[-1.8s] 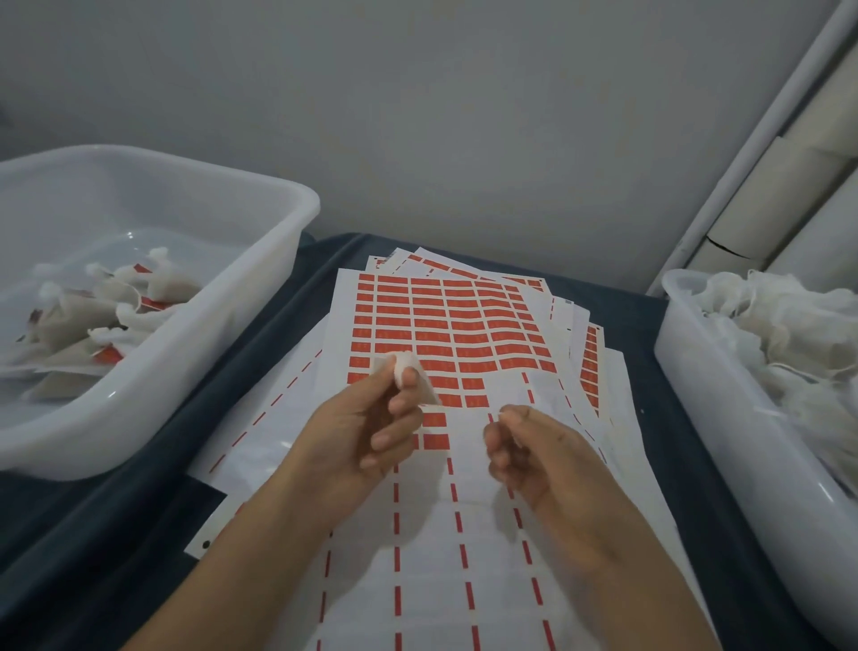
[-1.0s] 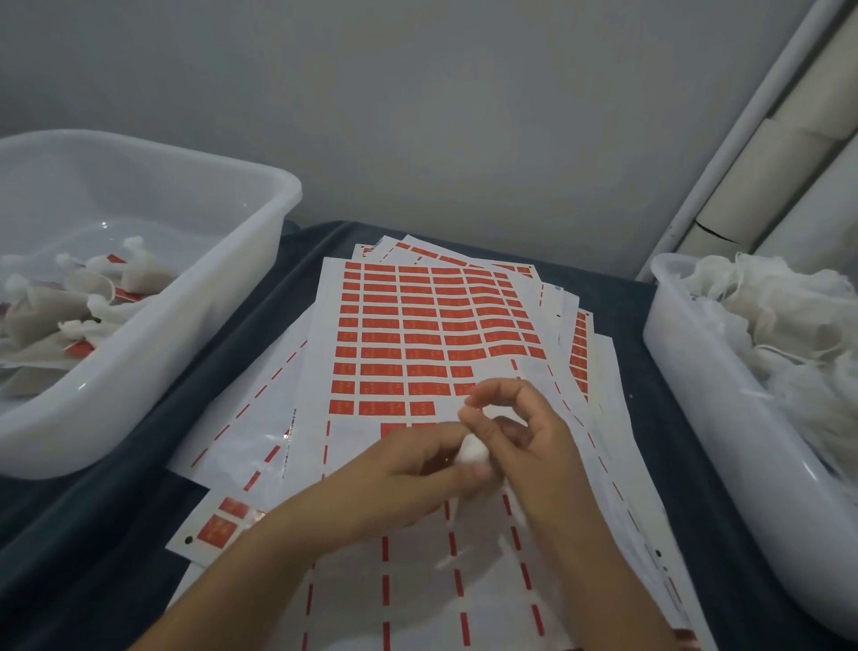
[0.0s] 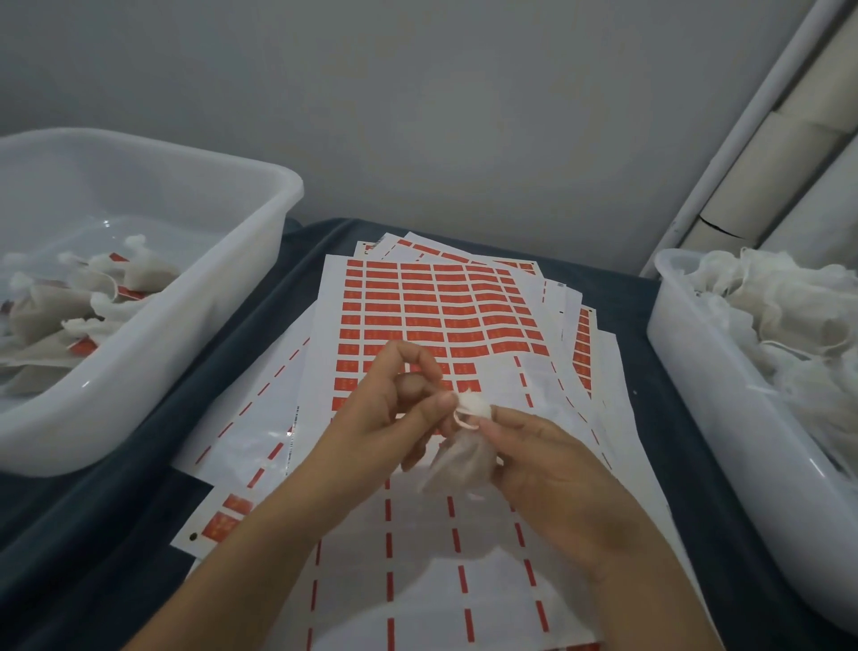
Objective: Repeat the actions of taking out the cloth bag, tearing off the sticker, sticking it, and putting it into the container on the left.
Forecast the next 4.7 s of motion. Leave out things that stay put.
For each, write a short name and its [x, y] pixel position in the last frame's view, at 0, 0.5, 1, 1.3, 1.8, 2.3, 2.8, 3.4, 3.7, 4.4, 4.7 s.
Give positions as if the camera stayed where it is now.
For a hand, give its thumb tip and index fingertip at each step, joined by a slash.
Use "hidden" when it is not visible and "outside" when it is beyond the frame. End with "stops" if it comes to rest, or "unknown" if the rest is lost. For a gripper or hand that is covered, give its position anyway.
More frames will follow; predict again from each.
small white drawstring cloth bag: [464, 450] [475, 425] [470, 445] [466, 446] [508, 427] hidden hidden hidden hidden [512, 469] [498, 462]
sheet of red stickers: [445, 438] [445, 438] [445, 438] [445, 438] [445, 438] [478, 434] [471, 431] [463, 430] [460, 429] [459, 429] [445, 432]
red sticker label: [412, 428] [412, 428] [412, 428] [412, 428] [412, 428] [412, 428] [444, 427] [442, 426] [441, 424] [468, 407] [483, 388]
left hand: [457, 402]/[446, 375] [476, 407]/[459, 408] [388, 349]/[410, 371] [379, 338]/[402, 353] [336, 398]/[322, 362] [407, 446]/[398, 425] [405, 417]/[390, 403] [404, 429]/[396, 410] [401, 430]/[393, 404] [380, 418]/[365, 401] [342, 361]/[311, 310]
right hand: [479, 415]/[453, 393] [478, 402]/[458, 391] [472, 408]/[464, 363] [469, 412]/[453, 371] [477, 400]/[477, 366] [433, 423]/[444, 399] [420, 445]/[421, 406] [436, 440]/[418, 416] [437, 435]/[424, 421] [481, 389]/[479, 398] [499, 379]/[487, 376]

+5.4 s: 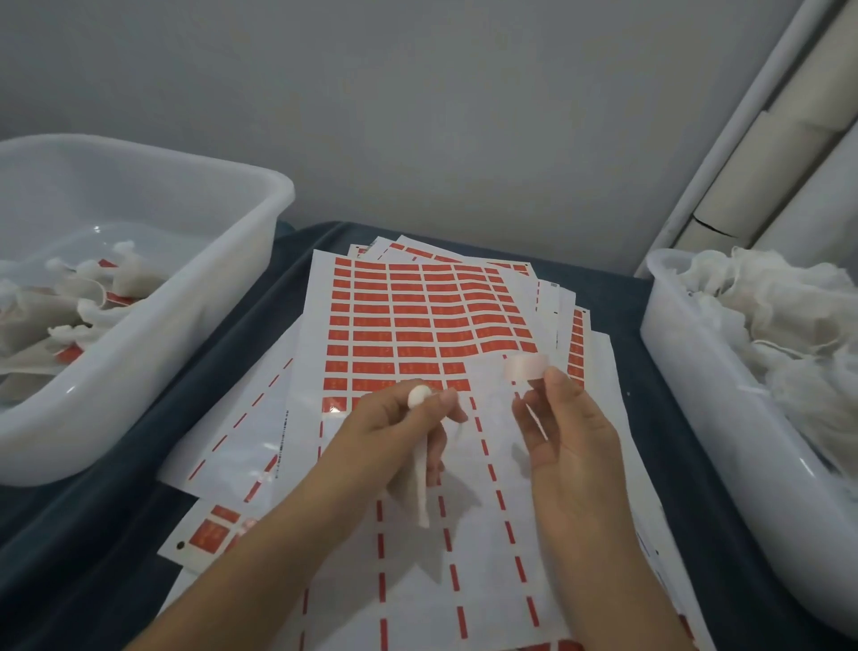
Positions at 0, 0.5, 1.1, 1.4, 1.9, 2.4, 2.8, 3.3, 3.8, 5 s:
small white drawstring cloth bag: [414, 463] [392, 464] [390, 473] [387, 466] [384, 473] [387, 475] [385, 475] [379, 473] [386, 466] [403, 481]
red sticker label: [526, 366] [483, 363] [483, 345] [523, 378] [455, 418] [462, 411] [459, 410] [456, 402] [463, 405] [459, 390]
left hand: [447, 391]/[463, 412] [449, 386]/[460, 410] [453, 395]/[458, 419] [441, 388]/[448, 400] [464, 398]/[466, 408] [464, 410]/[470, 423] [467, 410]/[467, 417] [458, 403]/[463, 403] [460, 411]/[461, 416] [450, 399]/[467, 383]
right hand: [551, 372]/[533, 366] [506, 379]/[495, 351] [459, 395]/[468, 402] [533, 362]/[557, 330] [476, 399]/[453, 377] [484, 401]/[471, 393] [483, 404]/[476, 394] [504, 380]/[478, 363] [480, 400]/[467, 400] [502, 371]/[516, 366]

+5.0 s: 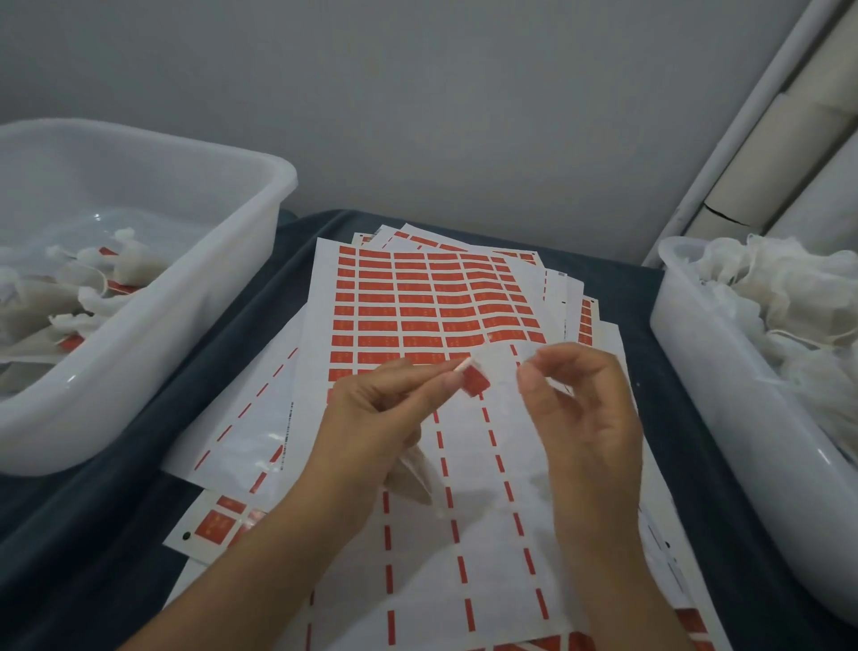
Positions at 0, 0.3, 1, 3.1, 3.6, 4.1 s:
small white drawstring cloth bag: [412, 472] [422, 484] [426, 491] hidden [72, 298] [72, 298]
red sticker label: [473, 380] [477, 378] [482, 383] hidden [46, 319] [46, 319]
small white drawstring cloth bag: hidden hidden hidden hidden [484, 396] [457, 410]
right hand: [513, 361]/[528, 356] [489, 391]/[475, 372] [499, 396]/[488, 379] unknown

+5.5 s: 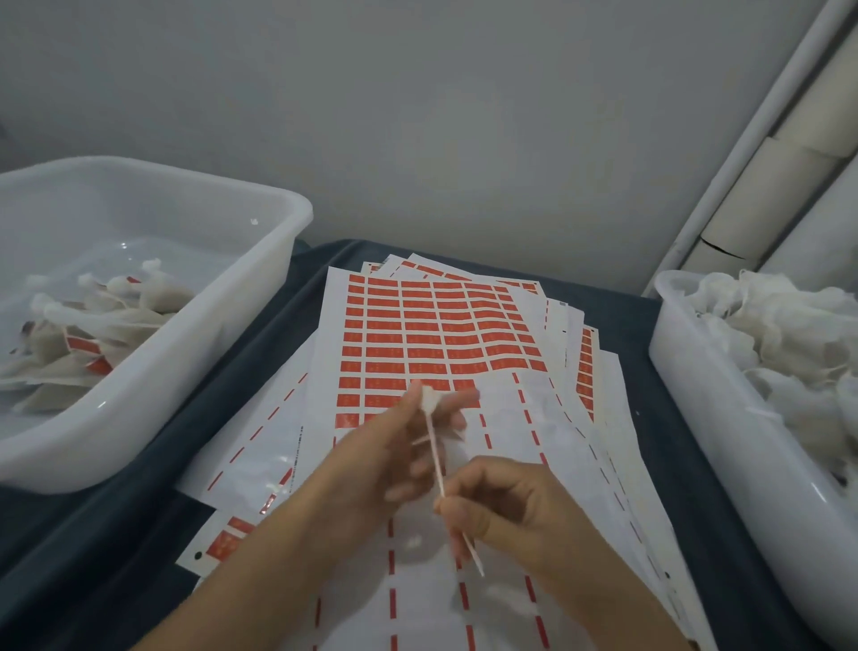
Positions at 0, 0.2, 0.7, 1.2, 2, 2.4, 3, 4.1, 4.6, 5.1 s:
sheet of red stickers: [444, 447] [444, 447] [444, 447] [444, 447] [444, 447] [444, 447] [444, 447] [473, 448] [517, 444] [517, 440]
small white drawstring cloth bag: [426, 427] [380, 414] [477, 485] [492, 499] [487, 484] [487, 524] [487, 476] [490, 471] hidden hidden
red sticker label: [357, 420] [357, 420] [357, 420] [357, 420] [357, 420] [357, 420] [357, 420] [357, 420] [357, 420] [462, 442]
left hand: [428, 385]/[478, 402] [387, 376]/[409, 397] [499, 457]/[475, 501] [494, 471]/[496, 480] [482, 455]/[475, 454] [470, 434]/[458, 419] [475, 443]/[476, 454] [356, 384]/[313, 356] [463, 435]/[451, 438] [462, 475]/[476, 468]
right hand: [440, 502]/[429, 514] [479, 440]/[472, 450] [499, 433]/[486, 432] [489, 442]/[479, 423] [476, 467]/[468, 440] [479, 466]/[446, 478] [484, 442]/[466, 428] [491, 426]/[498, 401] [453, 452]/[451, 417] [469, 453]/[460, 435]

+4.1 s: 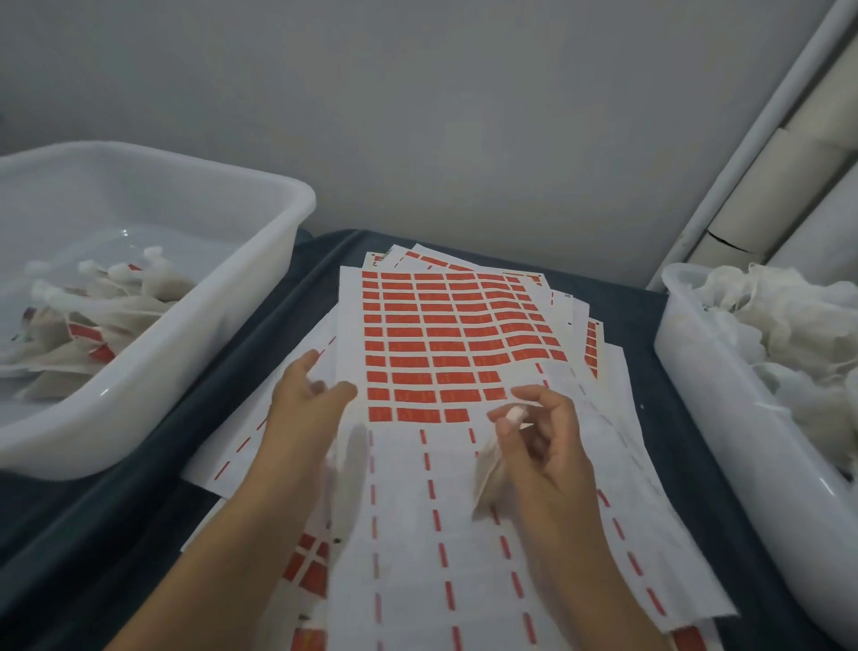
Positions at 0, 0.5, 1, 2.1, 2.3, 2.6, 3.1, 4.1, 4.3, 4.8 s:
sheet of red stickers: [477, 440] [523, 436] [524, 432] [474, 448] stops
small white drawstring cloth bag: [496, 463] hidden hidden [488, 475] [481, 484] [445, 485] [399, 500] [413, 491] stops
red sticker label: [394, 415] [394, 415] [466, 433] [487, 411] [489, 410] [501, 404] [550, 376] [478, 425] stops
left hand: [360, 375]/[317, 346] [469, 426]/[457, 429] [469, 466]/[483, 460] [525, 476]/[496, 367] [503, 456]/[485, 381] [478, 433]/[475, 441] [446, 397]/[449, 409] [465, 422]/[468, 428] [467, 424]/[470, 427] [483, 427]/[477, 438]
right hand: [498, 417]/[505, 392] [459, 444]/[457, 408] [476, 444]/[466, 426] [524, 415]/[494, 410] [522, 411]/[493, 401] [539, 406]/[531, 384] [572, 393]/[557, 369] [488, 431]/[475, 409] [490, 431]/[481, 406] [495, 427]/[480, 421]

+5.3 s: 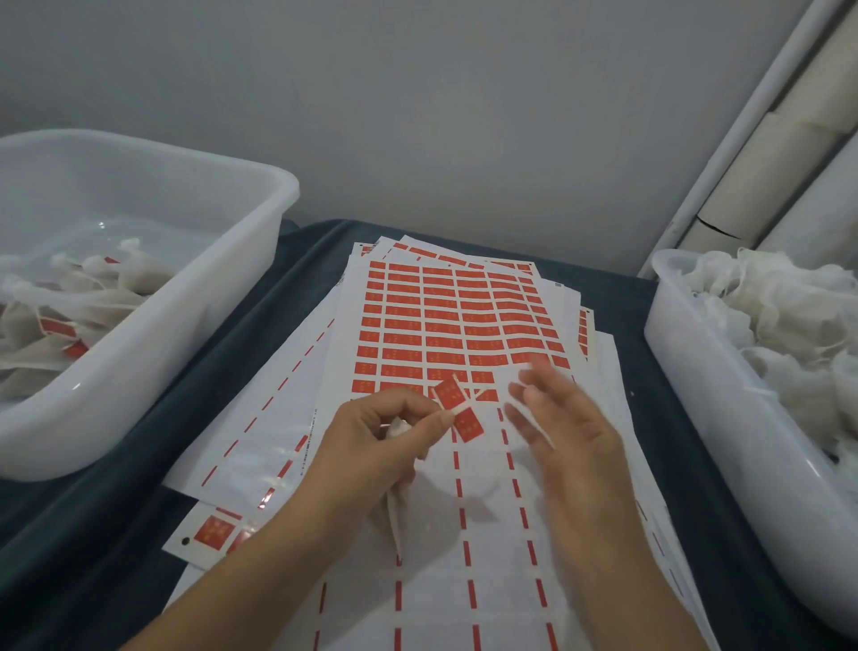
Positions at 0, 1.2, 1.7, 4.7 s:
small white drawstring cloth bag: [393, 490] hidden [398, 491] [75, 275]
left hand: [452, 411]/[456, 412] [474, 439]/[475, 392] [452, 412]/[468, 394] unknown
right hand: [529, 383]/[529, 344] [485, 414]/[471, 412] [488, 414]/[482, 397] unknown

